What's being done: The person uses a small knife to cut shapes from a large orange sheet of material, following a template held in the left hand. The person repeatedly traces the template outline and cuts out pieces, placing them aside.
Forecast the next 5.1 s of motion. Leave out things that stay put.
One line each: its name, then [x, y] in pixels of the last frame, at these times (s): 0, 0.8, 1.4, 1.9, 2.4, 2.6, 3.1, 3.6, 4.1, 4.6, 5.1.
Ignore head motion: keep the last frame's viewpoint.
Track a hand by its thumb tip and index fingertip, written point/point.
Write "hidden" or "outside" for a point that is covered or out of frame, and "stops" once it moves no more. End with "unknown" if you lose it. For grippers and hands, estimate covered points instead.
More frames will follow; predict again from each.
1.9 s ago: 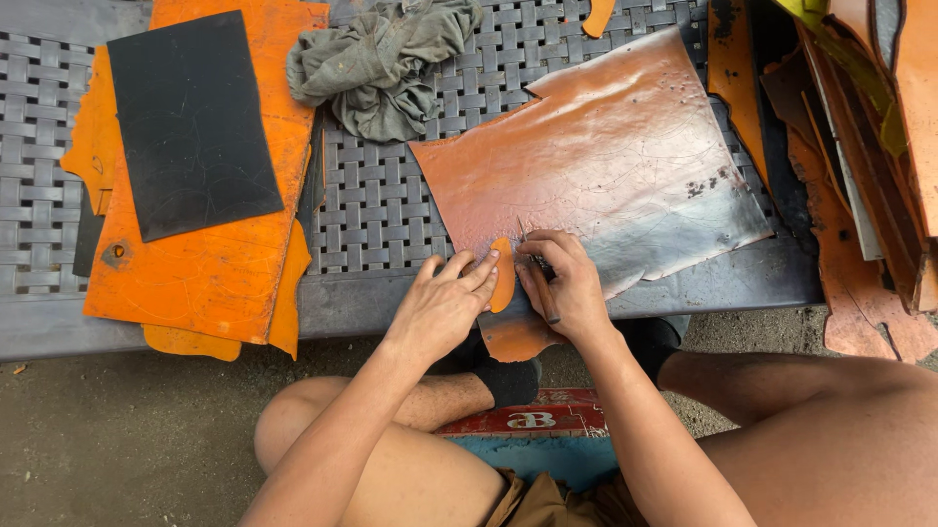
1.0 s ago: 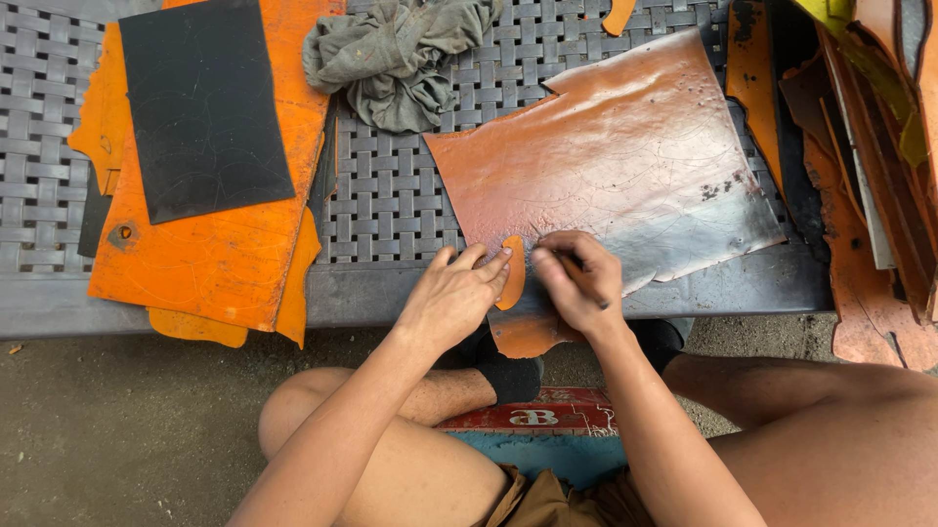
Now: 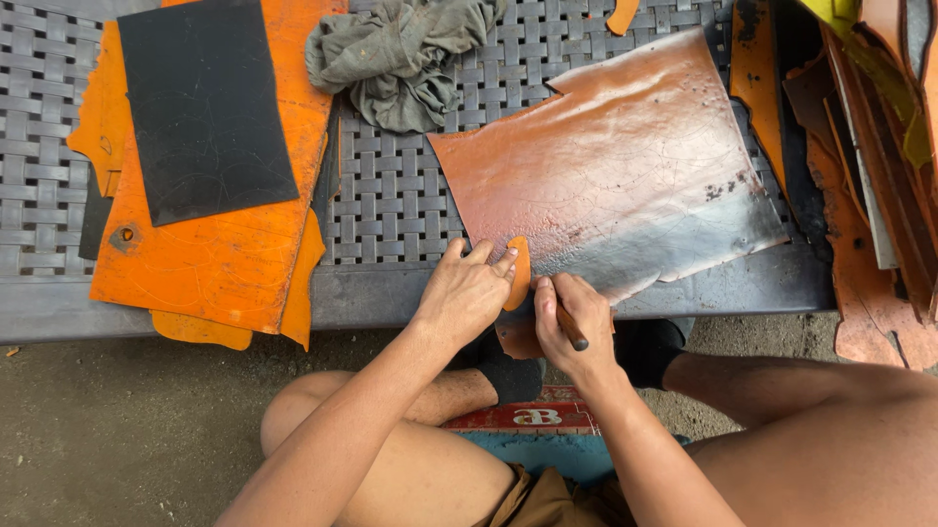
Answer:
wooden-handled awl knife: [566, 319] [541, 310] [540, 312] [541, 312] [539, 313] [540, 311] [540, 311] [541, 310] [604, 287] [584, 272] [536, 360]
left hand: [495, 281]/[501, 274] [492, 306]/[502, 285] [497, 305]/[501, 281] [489, 280]/[506, 258] [494, 285]/[510, 262] [492, 283]/[511, 263] [499, 305]/[509, 263] [502, 303]/[513, 264] [506, 275]/[508, 267] [513, 277]/[500, 294] [508, 285]/[505, 284]
right hand: [545, 282]/[542, 291] [517, 301]/[524, 290] [516, 302]/[525, 291] [517, 303]/[526, 292] [516, 302]/[526, 294] [516, 302]/[526, 292] [515, 302]/[527, 292] [515, 302]/[528, 290] [582, 254]/[569, 254] [557, 250]/[550, 262] [526, 326]/[535, 333]

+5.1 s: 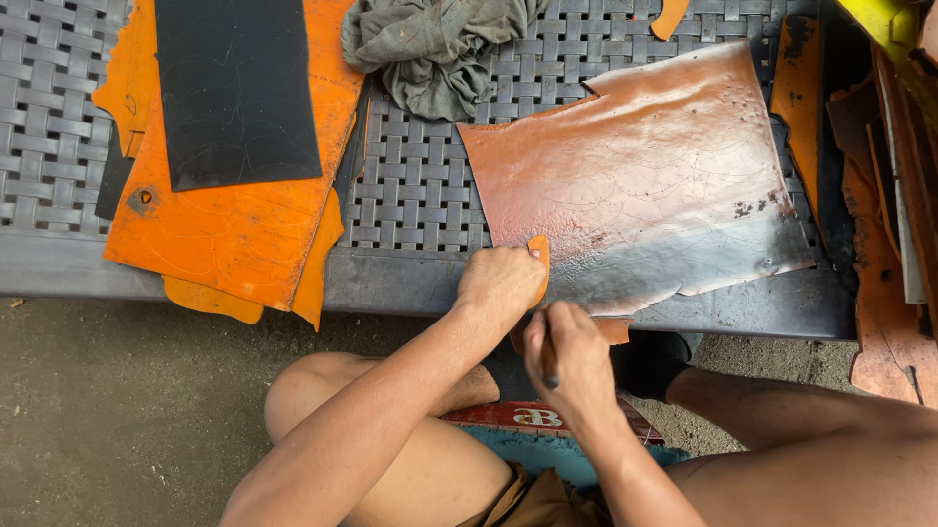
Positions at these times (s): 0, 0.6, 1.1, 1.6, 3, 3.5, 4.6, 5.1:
small curved orange template: [542, 265] [532, 242] [532, 241] [528, 298] [511, 291] [512, 290] [518, 287] [515, 278]
wooden-handled awl knife: [548, 353] [580, 346] [618, 311] [530, 368] [496, 220] [508, 219] [470, 228] [526, 167]
right hand: [541, 318]/[548, 325] [552, 322]/[540, 333] [584, 280]/[581, 294] [505, 336]/[509, 323] [465, 249]/[483, 260] [471, 242]/[485, 258] [461, 231]/[476, 222] [498, 186]/[505, 203]

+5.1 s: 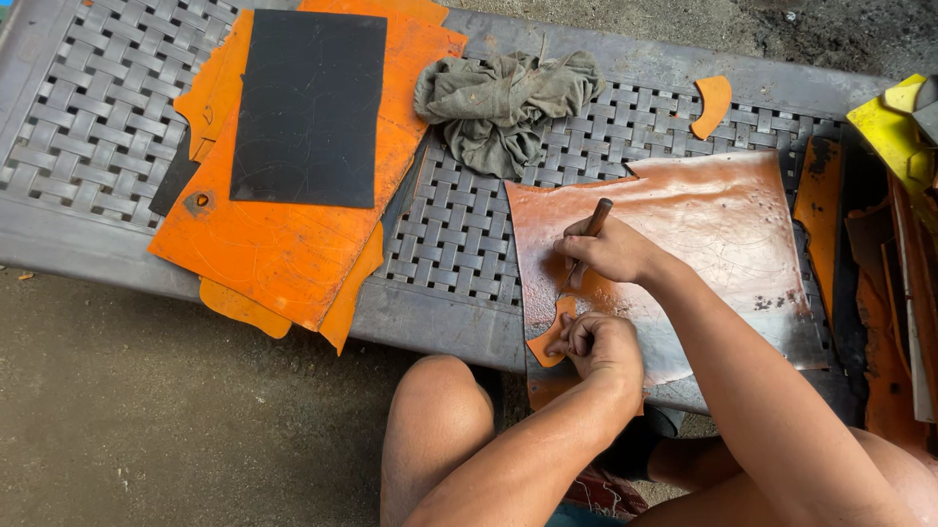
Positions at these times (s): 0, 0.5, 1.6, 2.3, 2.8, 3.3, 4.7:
small curved orange template: [554, 334] [556, 335] [507, 370] [522, 351] [771, 404] [839, 390] [914, 365]
wooden-handled awl knife: [589, 234] [601, 244] [857, 434] [868, 430] [903, 424] [882, 427] outside
large glossy orange sheet with dark stripe: [663, 265] [663, 265] [663, 265] [663, 265] [663, 265] [650, 264] [211, 207]
left hand: [554, 327]/[560, 318] [556, 326]/[560, 319] [532, 383]/[506, 369] [538, 376]/[522, 363] [779, 440]/[761, 433] [569, 377]/[522, 366] [196, 358]/[235, 332]
right hand: [560, 246]/[562, 262] [577, 251]/[582, 267] [807, 413]/[804, 401] [816, 412]/[834, 421] [817, 405]/[859, 417] [825, 397]/[877, 418] [921, 371]/outside

